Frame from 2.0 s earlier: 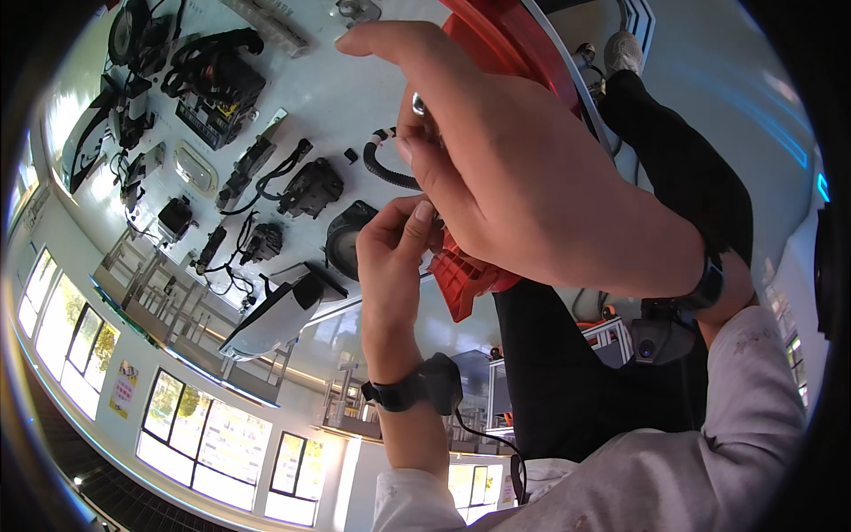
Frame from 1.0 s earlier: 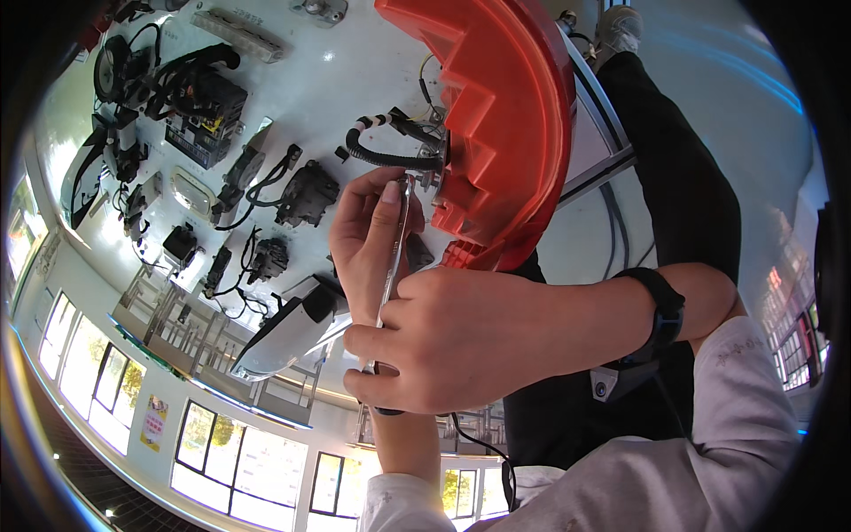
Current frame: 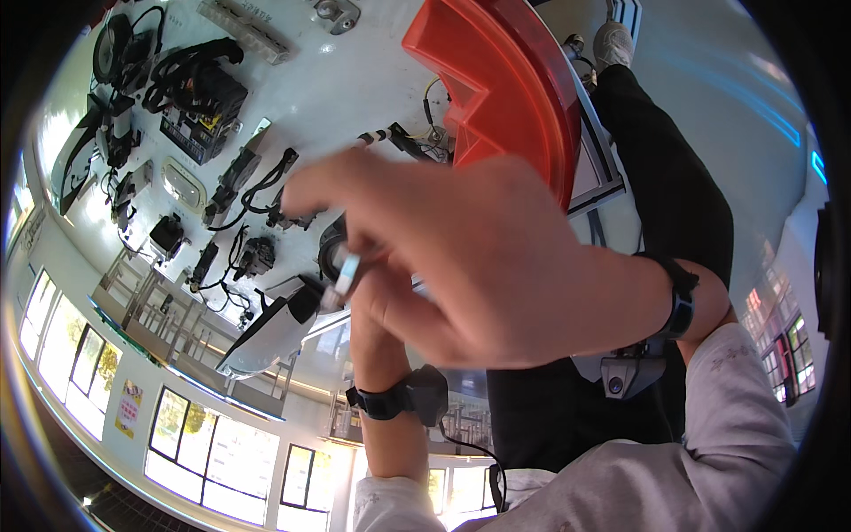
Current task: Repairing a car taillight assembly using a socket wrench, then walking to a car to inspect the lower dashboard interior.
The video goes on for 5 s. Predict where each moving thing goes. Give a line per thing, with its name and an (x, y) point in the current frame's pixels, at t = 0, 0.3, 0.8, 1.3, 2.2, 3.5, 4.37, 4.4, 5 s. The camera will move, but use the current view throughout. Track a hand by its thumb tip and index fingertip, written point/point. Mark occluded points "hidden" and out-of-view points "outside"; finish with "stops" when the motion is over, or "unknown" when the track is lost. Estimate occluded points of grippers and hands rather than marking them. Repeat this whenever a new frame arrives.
silver combination wrench: (346, 275) (424, 121) (354, 301) (388, 282) (390, 276) (355, 320) (389, 286) (387, 286) (373, 282)
left hand: (416, 200)/(422, 197) (416, 199)/(427, 200) (362, 192)/(375, 185) (397, 192)/(411, 179) (407, 200)/(425, 194) (359, 173)/(379, 174) (404, 193)/(423, 190) (404, 192)/(423, 189) (411, 194)/(430, 193)
right hand: (375, 274)/(356, 220) (398, 169)/(374, 51) (342, 284)/(290, 243) (378, 377)/(350, 366) (382, 370)/(327, 347) (342, 310)/(302, 275) (376, 374)/(366, 350) (374, 375)/(361, 350) (362, 362)/(308, 335)

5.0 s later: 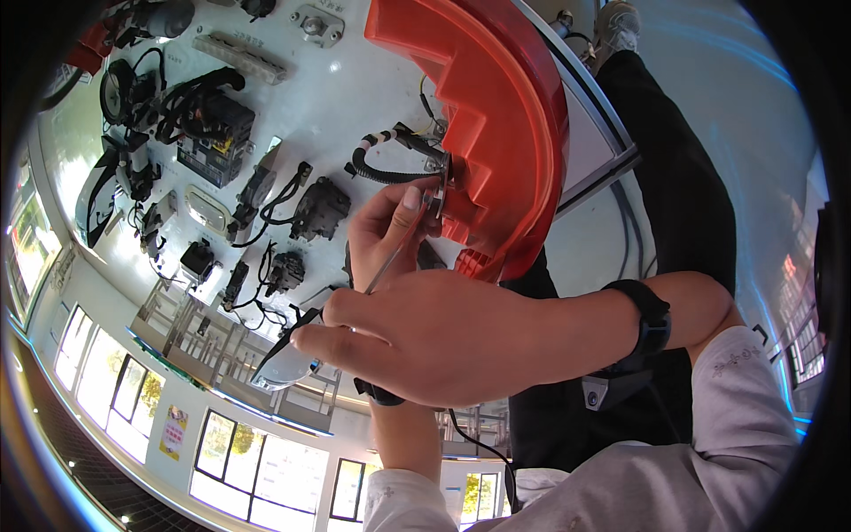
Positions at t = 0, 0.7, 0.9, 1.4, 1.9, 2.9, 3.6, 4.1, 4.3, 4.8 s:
silver combination wrench: (382, 270) (424, 180) (403, 148) (384, 256) (394, 271) (335, 252) (391, 152) (375, 268) (395, 273) (394, 274)
left hand: (413, 179)/(435, 178) (418, 186)/(436, 187) (412, 191)/(424, 189) (386, 177)/(401, 172) (401, 180)/(421, 175) (406, 184)/(421, 188) (403, 182)/(417, 190) (378, 185)/(396, 175) (393, 182)/(409, 170) (407, 180)/(423, 171)
right hand: (376, 353)/(315, 324) (402, 138)/(349, 24) (396, 125)/(326, 27) (374, 355)/(343, 325) (380, 370)/(359, 346) (369, 269)/(350, 212) (352, 82)/(282, 49) (362, 376)/(382, 346) (385, 377)/(384, 359) (377, 363)/(374, 344)

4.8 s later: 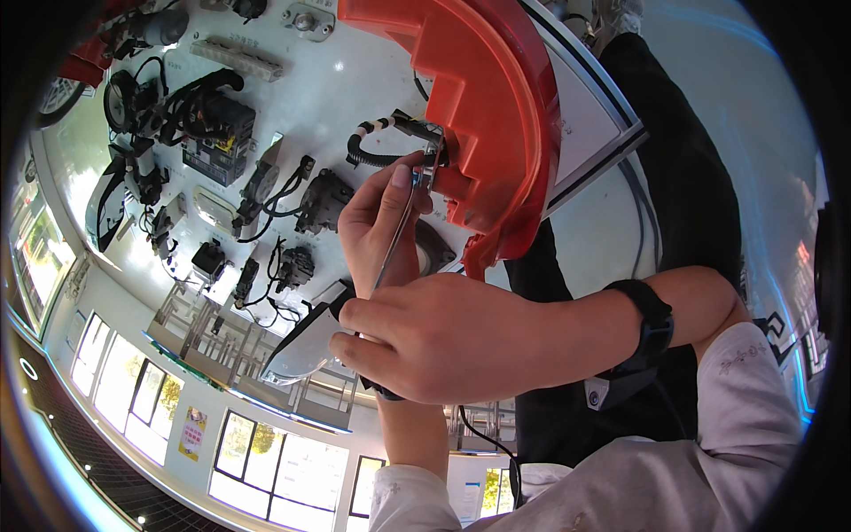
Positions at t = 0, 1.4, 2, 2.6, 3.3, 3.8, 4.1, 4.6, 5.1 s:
silver combination wrench: (390, 255) (303, 72) (382, 244) (388, 248) (378, 251) (392, 197) (367, 241) (392, 251) (386, 251)
left hand: (399, 161)/(419, 152) (365, 164)/(382, 151) (396, 162)/(409, 150) (408, 169)/(422, 156) (405, 177)/(421, 168) (368, 168)/(379, 154) (352, 166)/(368, 150) (391, 166)/(409, 159) (393, 161)/(421, 159)
right hand: (374, 348)/(370, 328) (289, 130)/(258, 72) (365, 344)/(339, 322) (379, 336)/(356, 312) (388, 197)/(317, 145) (345, 171)/(286, 112) (375, 347)/(344, 323) (393, 357)/(369, 335) (390, 351)/(326, 327)

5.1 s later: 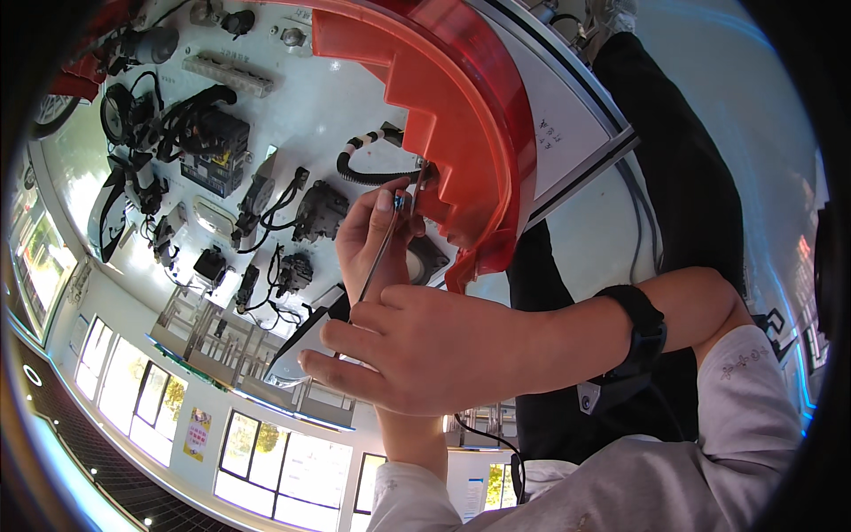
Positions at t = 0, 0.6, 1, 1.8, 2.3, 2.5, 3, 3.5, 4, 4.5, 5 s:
silver combination wrench: (372, 271) (369, 108) (383, 143) (400, 112) (384, 139) (379, 263) (386, 271) (382, 267) (418, 212) (359, 198) (382, 269)
left hand: (378, 184)/(406, 179) (393, 192)/(413, 182) (386, 195)/(405, 182) (388, 162)/(382, 143) (363, 165)/(370, 158) (372, 177)/(384, 167) (410, 180)/(416, 172) (412, 174)/(424, 159) (412, 180)/(436, 165) (379, 171)/(408, 154) (404, 175)/(425, 167)
right hand: (377, 363)/(318, 344) (368, 147)/(309, 65) (332, 94)/(279, 62) (378, 30)/outside (359, 76)/(331, 21) (359, 377)/(324, 338) (362, 365)/(331, 351) (354, 346)/(322, 323) (366, 264)/(335, 184) (263, 245)/(238, 193) (367, 365)/(324, 331)

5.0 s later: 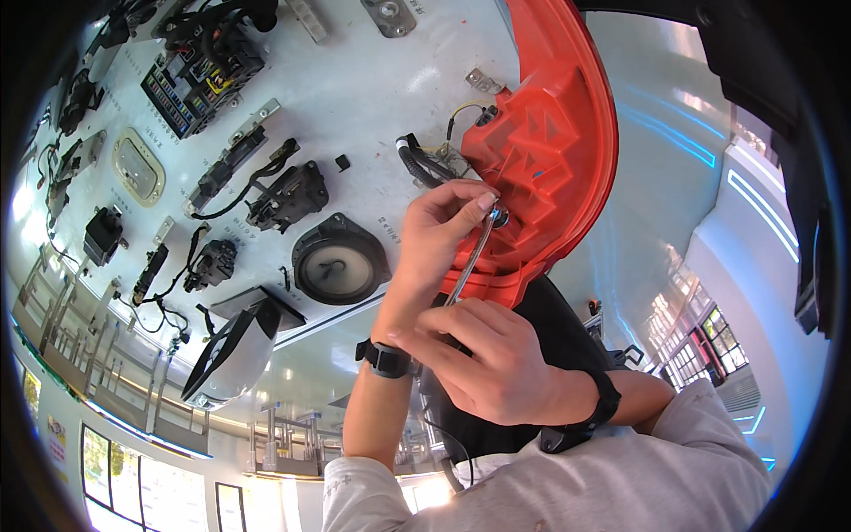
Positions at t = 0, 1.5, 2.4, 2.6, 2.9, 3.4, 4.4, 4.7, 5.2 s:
silver combination wrench: (468, 266) (505, 244) (474, 275) (538, 232) (548, 166) (488, 262) (477, 277) (479, 273) (548, 165)
left hand: (489, 193)/(495, 193) (469, 184)/(480, 175) (488, 192)/(495, 194) (489, 193)/(498, 195) (487, 196)/(499, 194) (473, 184)/(480, 179) (490, 189)/(497, 196) (491, 190)/(500, 197) (484, 192)/(500, 195)
right hand: (439, 359)/(406, 323) (517, 301)/(491, 303) (447, 349)/(429, 330) (566, 252)/(562, 224) (593, 125)/(583, 85) (485, 318)/(470, 301) (472, 350)/(445, 330) (462, 347)/(444, 327) (587, 139)/(588, 97)

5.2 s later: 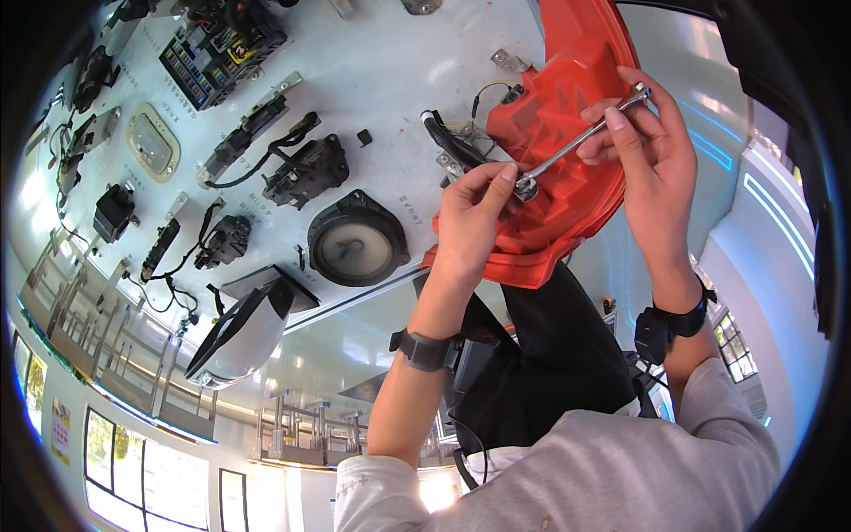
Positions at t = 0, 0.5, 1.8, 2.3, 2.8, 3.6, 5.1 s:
silver combination wrench: (580, 140) (546, 225) (595, 179) (600, 115) (596, 113) (590, 112) (588, 112)
left hand: (514, 167)/(529, 171) (499, 170)/(522, 167) (512, 172)/(529, 169) (490, 179)/(509, 174) (500, 182)/(510, 172) (526, 183)/(521, 183) (532, 169)/(519, 173)
right hand: (620, 112)/(618, 73) (579, 250)/(584, 226) (633, 201)/(621, 180) (622, 128)/(626, 106) (624, 118)/(624, 102) (617, 119)/(615, 106) (605, 120)/(604, 111)

